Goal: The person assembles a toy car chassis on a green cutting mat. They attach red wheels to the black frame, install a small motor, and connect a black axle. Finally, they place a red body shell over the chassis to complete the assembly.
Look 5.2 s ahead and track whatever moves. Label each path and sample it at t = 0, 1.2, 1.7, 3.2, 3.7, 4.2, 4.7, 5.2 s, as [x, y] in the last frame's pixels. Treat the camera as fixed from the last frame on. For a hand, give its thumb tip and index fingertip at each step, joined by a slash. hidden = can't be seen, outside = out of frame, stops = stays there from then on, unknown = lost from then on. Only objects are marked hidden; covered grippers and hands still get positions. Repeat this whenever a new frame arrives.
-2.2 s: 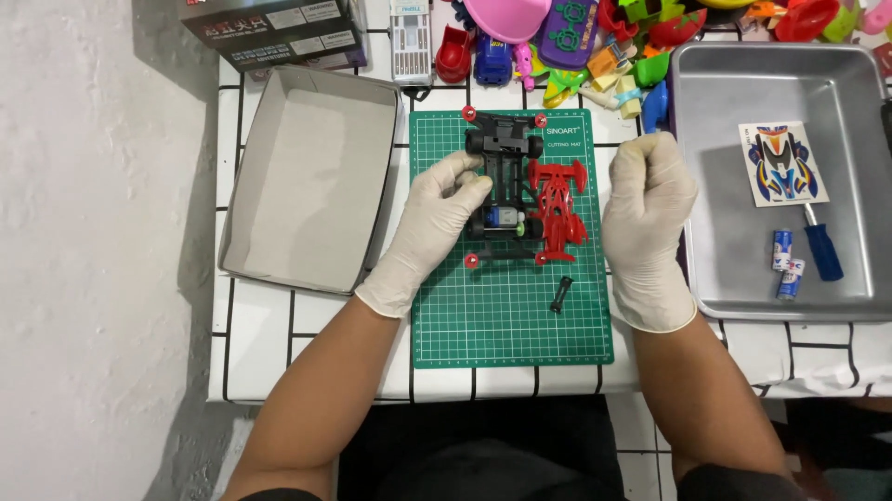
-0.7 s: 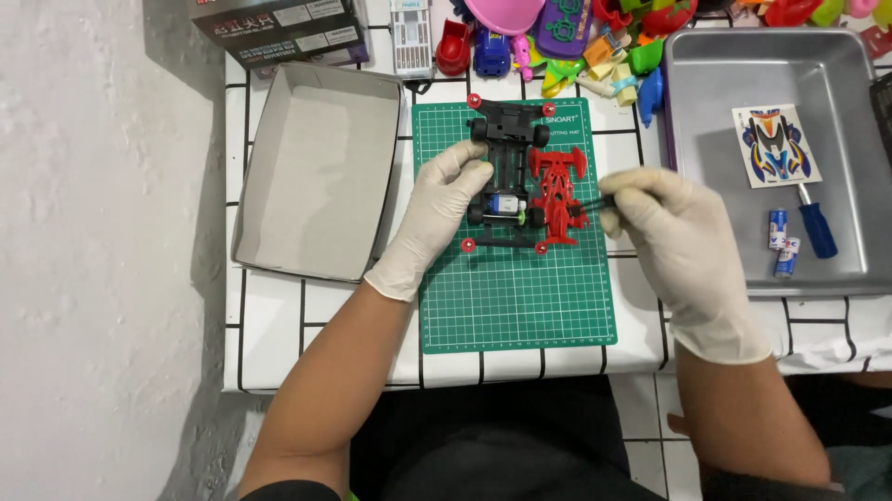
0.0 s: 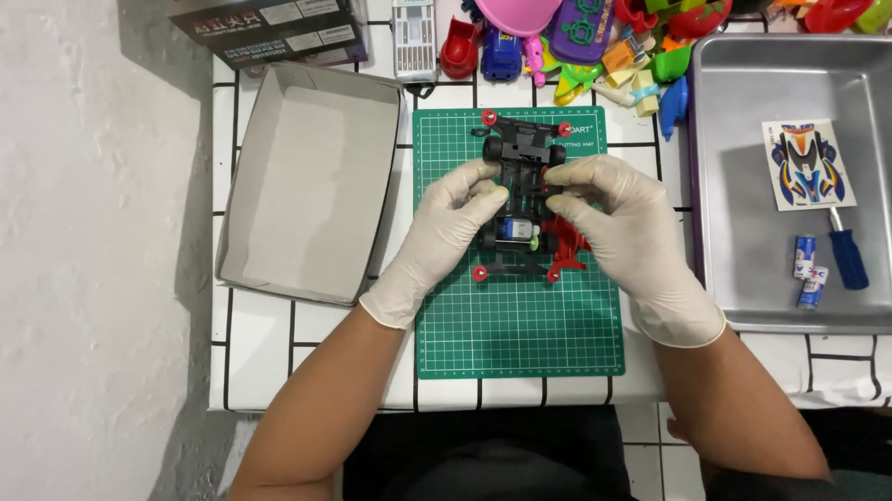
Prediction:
black toy car chassis: [521, 198] [523, 198] [517, 189] [531, 202] [529, 202] [496, 231] [488, 247] [491, 248]
left hand: [506, 193]/[504, 167] [520, 188]/[524, 161] [507, 180]/[506, 159] [527, 207]/[526, 173] [522, 202]/[517, 174] [430, 157]/[437, 113] [438, 156]/[448, 127] [471, 172]/[479, 152]
right hand: [546, 201]/[550, 174] [535, 196]/[535, 177] [538, 201]/[550, 173] [538, 194]/[536, 178] [538, 197]/[536, 185] [507, 222]/[503, 211] [502, 236]/[496, 228] [586, 222]/[583, 182]

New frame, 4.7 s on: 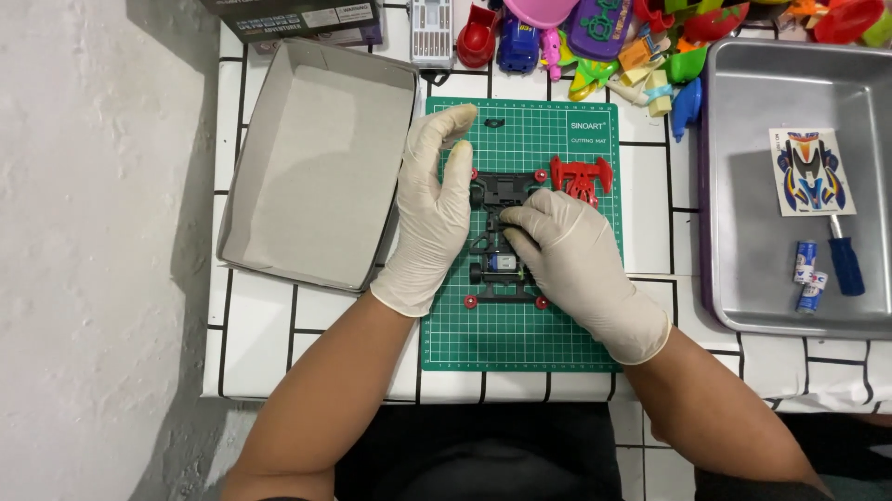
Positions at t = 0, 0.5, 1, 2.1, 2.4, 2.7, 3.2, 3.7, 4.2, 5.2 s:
black toy car chassis: [502, 238] [505, 239] [506, 240] [505, 234] [520, 230] [529, 227] [540, 225] [546, 222] [549, 224] [514, 186]
red car body shell: [580, 182] [580, 182] [578, 213] [537, 240] [550, 238] [558, 234] [561, 228] [563, 224] [565, 224] [539, 177]
left hand: [461, 140]/[473, 111] [489, 161]/[499, 141] [486, 169]/[504, 158] [506, 196]/[504, 162] [532, 201]/[524, 142] [534, 214]/[537, 146] [549, 210]/[547, 149] [553, 210]/[550, 147] [560, 212]/[556, 149] [523, 164]/[531, 123]
right hand: [515, 228]/[509, 220] [602, 216]/[601, 176] [565, 275]/[575, 215] [542, 289]/[538, 248] [551, 285]/[553, 249] [554, 285]/[562, 250] [555, 276]/[562, 245] [561, 273]/[566, 242] [561, 273]/[575, 242] [526, 239]/[553, 180]

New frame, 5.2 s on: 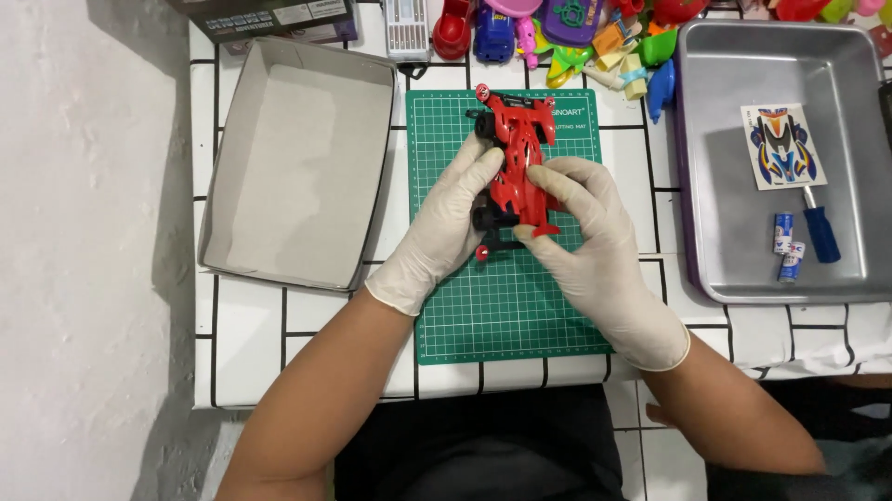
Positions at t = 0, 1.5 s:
red car body shell: [523, 164] [492, 151]
left hand: [506, 151]/[511, 111] [495, 158]/[493, 124]
right hand: [514, 227]/[538, 166] [512, 214]/[503, 167]

